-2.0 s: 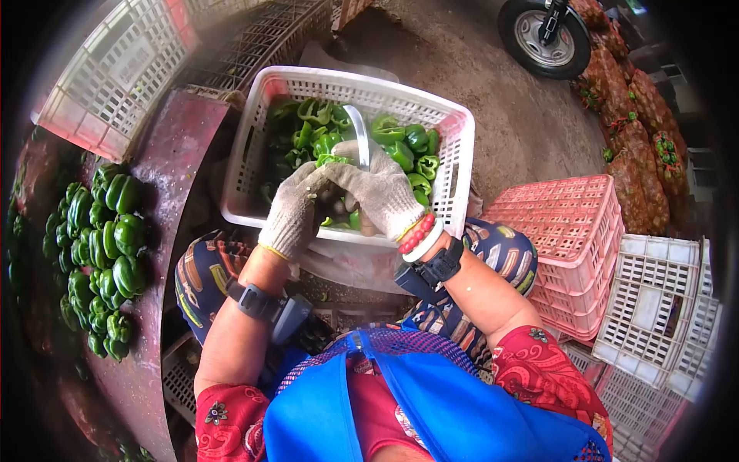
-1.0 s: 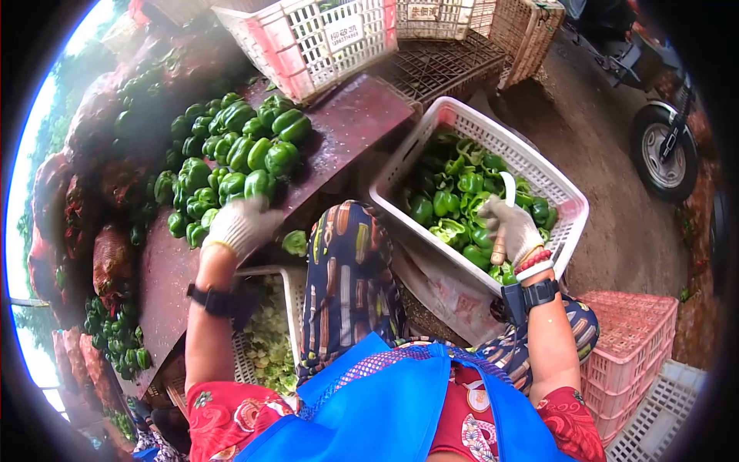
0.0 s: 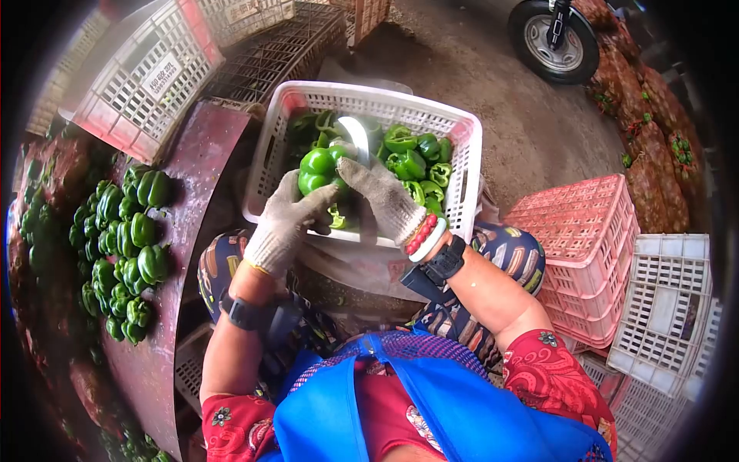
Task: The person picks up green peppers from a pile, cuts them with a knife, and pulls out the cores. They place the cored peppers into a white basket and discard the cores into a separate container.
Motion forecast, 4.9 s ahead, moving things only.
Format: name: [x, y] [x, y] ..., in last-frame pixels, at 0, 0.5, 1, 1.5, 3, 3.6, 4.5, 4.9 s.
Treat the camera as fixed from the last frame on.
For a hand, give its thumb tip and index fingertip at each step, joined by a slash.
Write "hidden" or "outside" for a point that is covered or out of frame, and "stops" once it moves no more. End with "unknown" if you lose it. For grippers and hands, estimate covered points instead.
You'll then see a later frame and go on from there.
curved knife with wooden handle: [363, 156] [338, 192] [344, 194] [355, 192] [380, 154] [371, 167] [357, 186] [362, 184]
green bell pepper: [320, 171] [308, 178] [314, 182] [326, 176] [269, 153] [343, 186] [334, 180] [334, 180]
left hand: [334, 189]/[324, 176] [323, 191]/[307, 180] [328, 190]/[309, 186] [344, 190]/[316, 179] [243, 161]/[269, 140] [346, 206]/[338, 180] [329, 182]/[330, 182] [338, 188]/[336, 189]
right hand: [341, 167]/[332, 154] [344, 203]/[352, 139] [344, 210]/[354, 155] [353, 200]/[367, 146] [366, 118]/[349, 138] [338, 199]/[354, 179] [346, 164]/[333, 193] [355, 160]/[339, 199]

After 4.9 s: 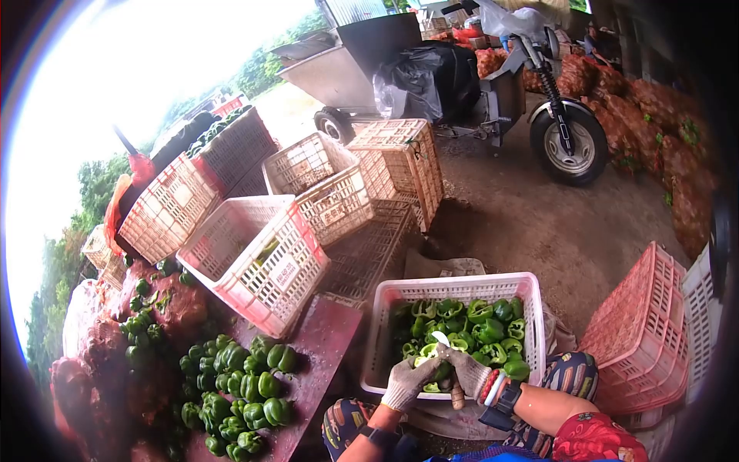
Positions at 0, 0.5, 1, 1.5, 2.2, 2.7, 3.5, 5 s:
curved knife with wooden handle: [450, 358] [449, 359] [450, 360] [464, 354] [483, 353] [464, 357] [455, 358] [451, 351]
green bell pepper: [432, 357] [425, 355] [407, 343] outside hidden hidden hidden hidden
left hand: [435, 362]/[433, 362] [422, 347]/[425, 357] [413, 337]/[410, 341] outside outside [393, 461]/[389, 461] [371, 413]/[367, 410] [288, 411]/[261, 405]
right hand: [444, 344]/[436, 369] [439, 341]/[429, 361] [436, 343]/[431, 354] [452, 340]/[445, 343] [473, 337]/[468, 343] [456, 344]/[453, 350] [449, 347]/[445, 353] [448, 346]/[443, 353]

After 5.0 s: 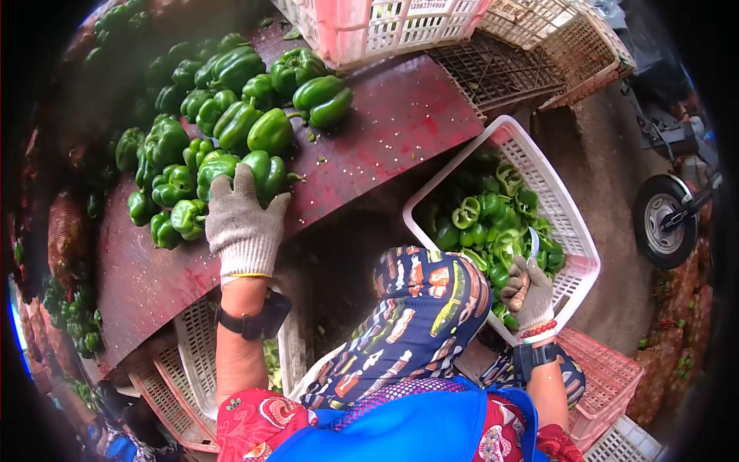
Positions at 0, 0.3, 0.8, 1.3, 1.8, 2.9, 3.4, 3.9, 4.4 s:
curved knife with wooden handle: [529, 268] [537, 269] [576, 312] [577, 282] [541, 289] [548, 294] [591, 280] [557, 283] [563, 301]
green bell pepper: [264, 176] [277, 167] [543, 273] [543, 263] [529, 248] [514, 281] [523, 276] [529, 255] [528, 286]
left hand: [283, 198]/[242, 170] [300, 185]/[268, 160] [546, 324]/[564, 233] [553, 294]/[545, 265] [544, 274]/[539, 253] [520, 316]/[516, 270] [547, 315]/[556, 267] [539, 263]/[534, 226] [540, 296]/[522, 270]
right hand: [532, 261]/[519, 259] [539, 264]/[524, 260] [593, 308]/[557, 285] [573, 287]/[565, 259] [534, 292]/[564, 255] [526, 317]/[532, 263] [588, 303]/[561, 274] [563, 277]/[544, 260] [558, 306]/[536, 285]

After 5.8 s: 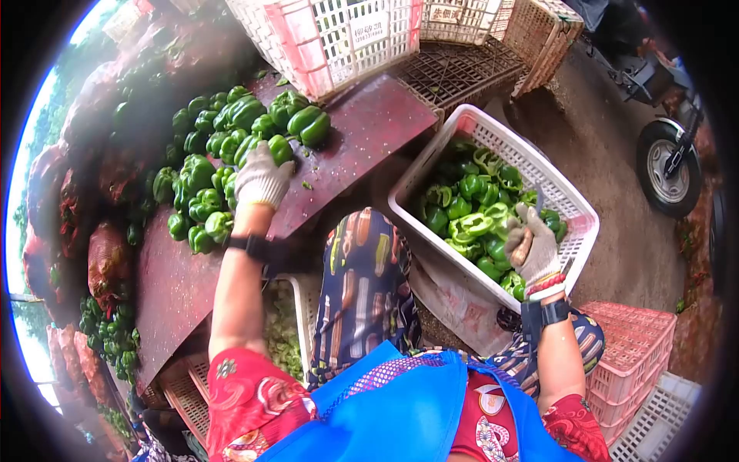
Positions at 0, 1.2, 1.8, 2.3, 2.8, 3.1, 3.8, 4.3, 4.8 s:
curved knife with wooden handle: [531, 225] [503, 230] [489, 223] [493, 249] [524, 228] [495, 233] [534, 217] [524, 234] [510, 226]
green bell pepper: [277, 151] [481, 206] [475, 207] [465, 183] [491, 210] [481, 215] [502, 209] [310, 248] hidden
left hand: [289, 163]/[263, 147] [478, 221]/[484, 202] [486, 217]/[468, 193] [481, 198]/[476, 180] [493, 178]/[510, 200] [469, 187]/[484, 202] [475, 192]/[456, 178] [309, 262]/[295, 263] [234, 221]/[207, 216]
right hand: [531, 212]/[521, 210] [500, 237]/[513, 202] [493, 238]/[503, 206] [497, 263]/[504, 252] [502, 224]/[511, 210] [487, 229]/[489, 211] [523, 203]/[507, 216] [522, 211]/[502, 213] [501, 216]/[487, 222]

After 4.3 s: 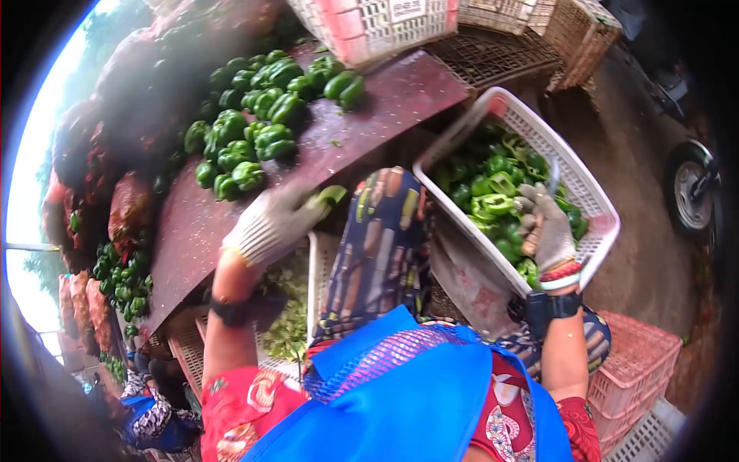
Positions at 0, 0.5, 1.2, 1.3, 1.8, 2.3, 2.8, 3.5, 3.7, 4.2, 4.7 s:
curved knife with wooden handle: [543, 214] [530, 204] [537, 209] [529, 209] [521, 214] [514, 213] [545, 204] [529, 206] [529, 201] [556, 199] [548, 205]
green bell pepper: [247, 176] [249, 169] [509, 180] [512, 183] [514, 181] [508, 190] [518, 178] [504, 194] [512, 187] hidden hidden
left hand: [326, 204]/[313, 205] [261, 173]/[236, 166] [507, 199]/[511, 174] [513, 195]/[518, 181] [513, 187]/[514, 183] [513, 208]/[491, 189] [511, 206]/[514, 188] [505, 163]/[512, 180] [509, 170]/[506, 178] [511, 179]/[513, 160] [261, 201]/[253, 197]
right hand: [542, 189]/[523, 190] [522, 193]/[508, 198] [519, 213]/[529, 166] [521, 214]/[539, 168] [517, 219]/[537, 182] [510, 224]/[536, 196] [522, 202]/[538, 180] [509, 197]/[515, 188] [512, 191]/[516, 189] [541, 186]/[532, 192] [544, 188]/[530, 185]

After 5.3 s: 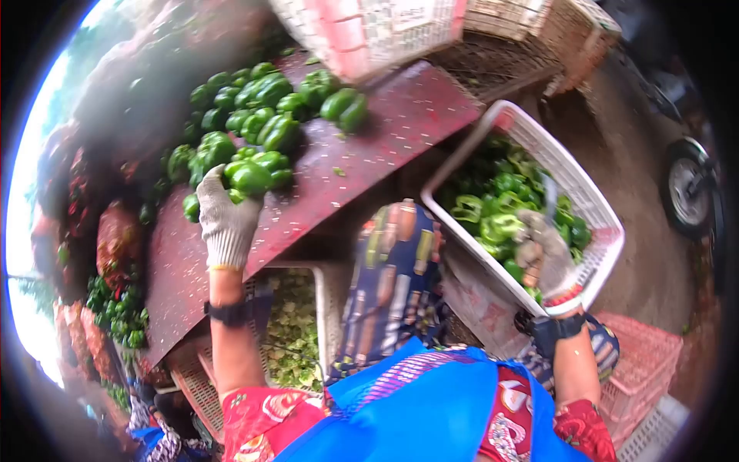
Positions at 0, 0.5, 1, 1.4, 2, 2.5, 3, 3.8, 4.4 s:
curved knife with wooden handle: [545, 225] [579, 242] [579, 235] [564, 228] [564, 228] [574, 220] [569, 231] stops
green bell pepper: [247, 179] [555, 261] [541, 199] [549, 208] [545, 216] [543, 196] [555, 227] [563, 207] [550, 214]
left hand: [258, 187]/[225, 167] [544, 266]/[566, 226] [542, 191]/[546, 175] [551, 197]/[547, 173] [550, 207]/[544, 203] [545, 193]/[540, 184] [559, 232]/[561, 214] [558, 191]/[555, 188] [551, 182]/[535, 171]
right hand: [539, 217]/[522, 215] [567, 241]/[552, 233] [566, 230]/[552, 230] [564, 213]/[541, 210] [547, 222]/[554, 213] [563, 212]/[559, 204] [571, 221]/[560, 230] [581, 212]/[562, 218] [566, 222]/[551, 230]

